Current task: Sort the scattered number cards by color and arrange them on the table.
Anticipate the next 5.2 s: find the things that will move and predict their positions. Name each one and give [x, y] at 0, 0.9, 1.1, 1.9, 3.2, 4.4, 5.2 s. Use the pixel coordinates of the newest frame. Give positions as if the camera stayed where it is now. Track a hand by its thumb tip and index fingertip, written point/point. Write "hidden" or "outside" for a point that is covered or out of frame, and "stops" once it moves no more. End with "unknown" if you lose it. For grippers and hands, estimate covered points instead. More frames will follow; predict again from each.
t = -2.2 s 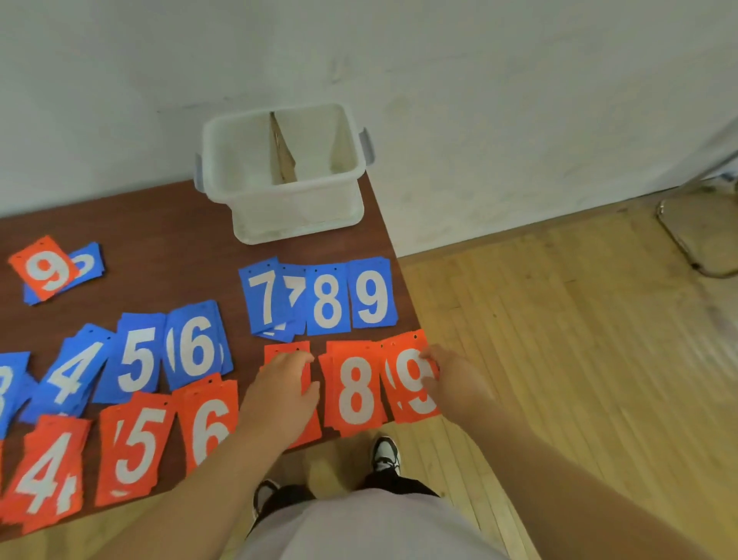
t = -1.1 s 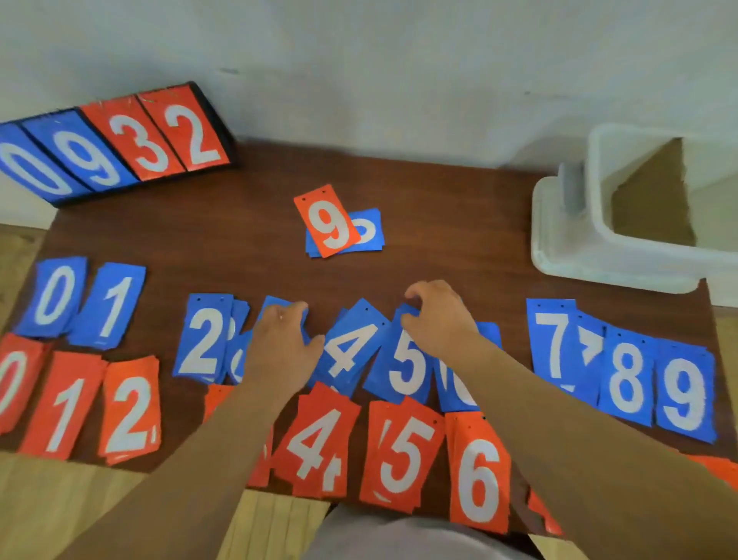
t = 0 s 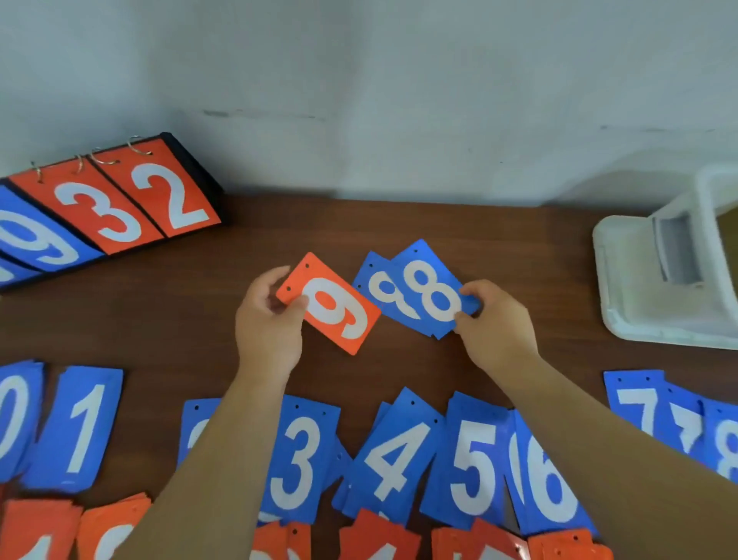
orange 9 card: [329, 304] outside outside outside outside hidden outside
blue 8 card: [432, 289] outside outside outside [733, 475] stops
blue 8 card: [385, 289] [385, 289] [385, 289] [385, 289] [385, 289] [395, 295] [578, 452]
left hand: [302, 295]/[287, 267] outside outside outside outside [383, 337]/[357, 301] [575, 452]/[620, 440]
right hand: [465, 310]/[460, 292] outside outside outside outside [431, 310]/[437, 287] [641, 483]/[648, 479]

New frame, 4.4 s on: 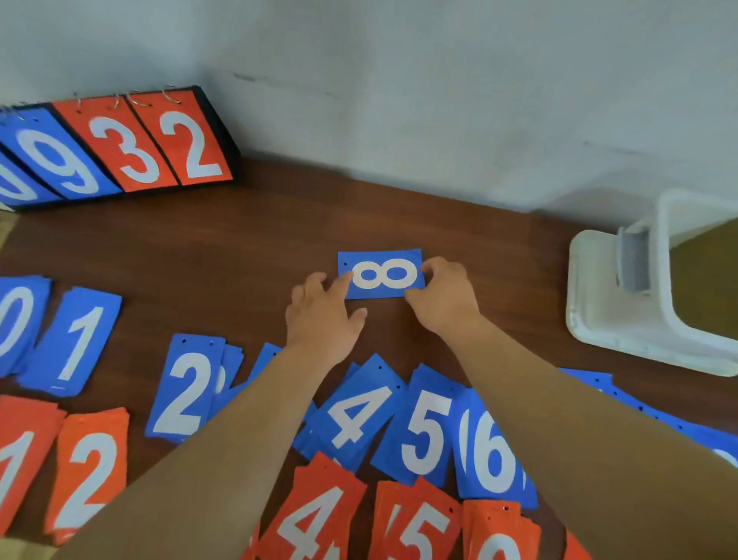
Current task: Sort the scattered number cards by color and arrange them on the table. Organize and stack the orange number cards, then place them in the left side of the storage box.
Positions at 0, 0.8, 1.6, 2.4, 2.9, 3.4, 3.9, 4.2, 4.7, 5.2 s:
blue 8 card: [382, 274] [525, 435] [655, 465] stops
stack of orange cards with 0 on top: hidden hidden hidden outside outside outside outside outside outside [108, 507]
left hand: [363, 305]/[345, 270] [513, 423]/[552, 414] outside/[589, 502] outside outside outside outside outside outside [24, 484]/outside
right hand: [411, 289]/[420, 270] [568, 460]/[573, 455] [705, 542]/[704, 502] outside/[242, 549] outside/[97, 498] outside outside outside outside [98, 532]/[105, 494]

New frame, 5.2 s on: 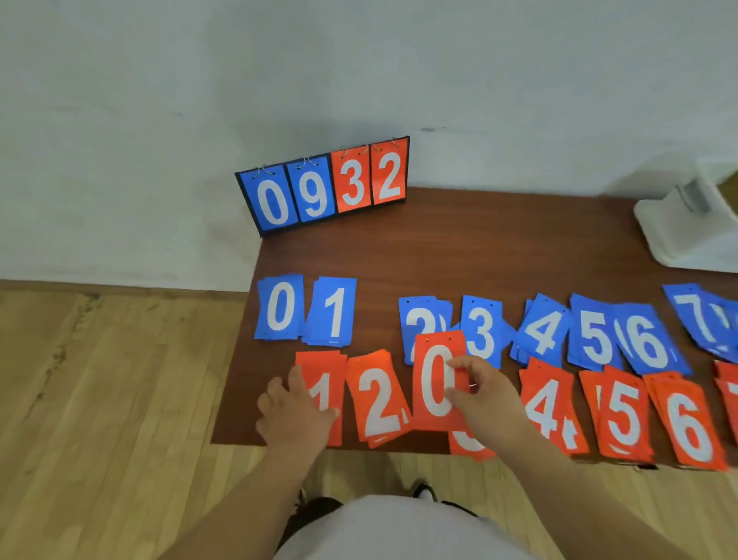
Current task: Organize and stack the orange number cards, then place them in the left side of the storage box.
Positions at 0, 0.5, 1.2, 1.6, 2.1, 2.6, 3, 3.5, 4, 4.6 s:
stack of orange cards with 0 on top: [439, 380] [439, 386] [400, 383] [345, 392] [406, 396] [520, 384] [538, 386] [506, 374] [459, 369] [588, 395]
pile of orange 1 cards: [322, 393] [315, 402] [280, 415] [294, 418] hidden hidden hidden hidden hidden hidden
pile of orange 2 cards: [377, 397] [377, 397] [377, 397] [377, 397] [380, 391] [383, 386] [387, 408] [435, 414] hidden hidden
pile of orange 3 cards: [470, 442] [470, 442] [470, 442] [470, 442] [470, 442] [470, 442] [470, 442] [470, 442] [470, 442] [483, 410]
left hand: [336, 405]/[294, 365] [333, 410]/[296, 373] [288, 409]/[275, 387] [293, 392]/[294, 367] [356, 396]/[367, 377] [406, 400]/[359, 355] [410, 416]/[376, 388] [423, 405]/[427, 372] [449, 369]/[463, 347] [501, 411]/[452, 370]
right hand: [450, 387]/[449, 361] [445, 388]/[446, 362] [416, 376]/[404, 358] [355, 396]/[352, 375] [419, 403]/[416, 386] [537, 384]/[531, 372] [554, 386]/[549, 373] [522, 377]/[516, 358] [466, 380]/[462, 363] [607, 400]/[600, 381]

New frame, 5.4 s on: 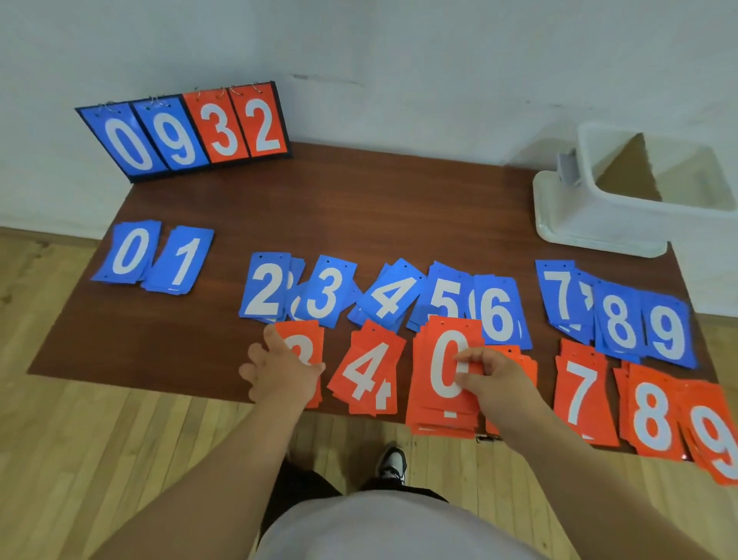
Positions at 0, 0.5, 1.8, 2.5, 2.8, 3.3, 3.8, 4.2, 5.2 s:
stack of orange cards with 0 on top: [447, 372] [430, 366] [341, 312] [529, 383] [530, 396] [503, 391] [416, 333] [387, 339] [612, 383]
pile of orange 4 cards: [368, 368] [368, 368] [368, 368] [380, 368] [378, 371] [365, 377] [349, 353] hidden hidden
left hand: [325, 363]/[266, 327] [309, 372]/[257, 325] [320, 298]/[342, 275] [395, 384]/[351, 339] [392, 388]/[360, 345] [370, 385]/[369, 372] [342, 359]/[350, 341] [365, 354]/[381, 336] [472, 395]/[431, 344]
right hand: [457, 372]/[453, 357] [438, 366]/[438, 351] [353, 323]/[351, 304] [540, 396]/[539, 378] [542, 405]/[540, 388] [513, 401]/[513, 383] [423, 347]/[422, 325] [397, 348]/[391, 343] [621, 385]/[620, 376]

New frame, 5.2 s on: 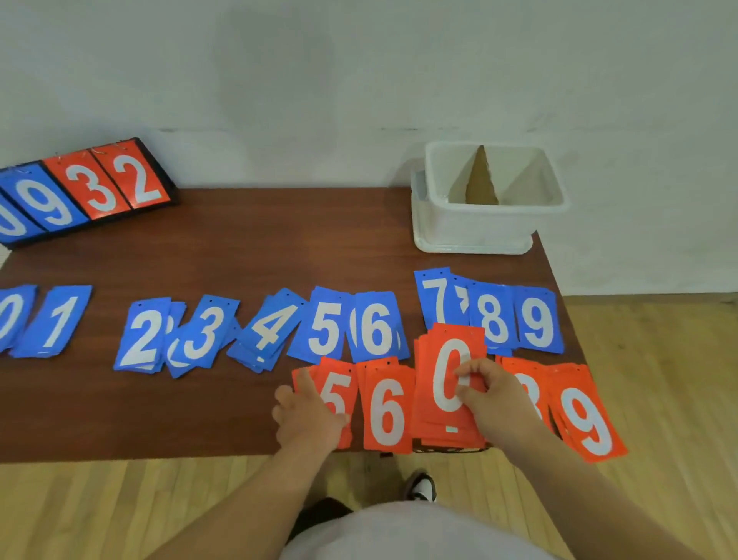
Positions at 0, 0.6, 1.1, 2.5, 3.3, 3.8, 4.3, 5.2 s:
stack of orange cards with 0 on top: [450, 381] [424, 357] [390, 340] [498, 388] [472, 383] [501, 373] [569, 402] [533, 370]
pile of orange 5 cards: [330, 400] [322, 382] [337, 359] hidden hidden hidden hidden hidden
pile of orange 6 cards: [387, 406] [387, 406] [387, 406] [391, 406] [438, 396] hidden hidden hidden
pile of orange 7 cards: [450, 398] [450, 398] [450, 398] [450, 398] hidden hidden [464, 390] [460, 403]
left hand: [349, 413]/[305, 368] [311, 376]/[308, 355] [332, 335]/[345, 322] [411, 421]/[358, 372] [433, 375]/[450, 364] [471, 386]/[487, 350] [473, 397]/[437, 345] [449, 399]/[453, 370]
right hand: [460, 381]/[454, 373] [435, 360]/[429, 350] [397, 348]/[393, 334] [510, 393]/[504, 381] [479, 391]/[474, 376] [506, 383]/[504, 369] [578, 413]/[574, 396] [542, 379]/[538, 364]

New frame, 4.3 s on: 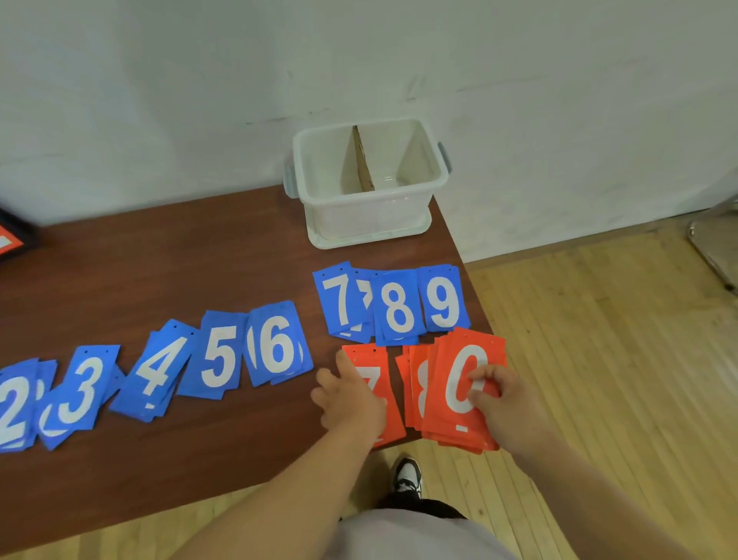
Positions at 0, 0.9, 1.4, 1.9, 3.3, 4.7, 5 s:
stack of orange cards with 0 on top: [464, 384] [410, 367] [378, 362] [519, 383] [463, 388] [514, 384] [512, 389]
pile of orange 7 cards: [371, 390] [352, 412] hidden hidden hidden hidden hidden
pile of orange 8 cards: [415, 384] [415, 384] [415, 384] [433, 388] hidden hidden hidden
pile of orange 9 cards: [486, 379] [486, 379] [486, 379] [486, 379] [486, 379] [472, 365] [476, 365]
left hand: [381, 395]/[338, 350] [340, 411]/[339, 379] [353, 365]/[362, 336] [440, 393]/[389, 353] [446, 398]/[452, 366] [481, 396]/[476, 361] [476, 397]/[476, 356]
right hand: [474, 394]/[467, 378] [419, 375]/[414, 360] [383, 366]/[377, 354] [523, 399]/[522, 377] [466, 397]/[462, 383] [524, 397]/[520, 381] [522, 404]/[520, 386]

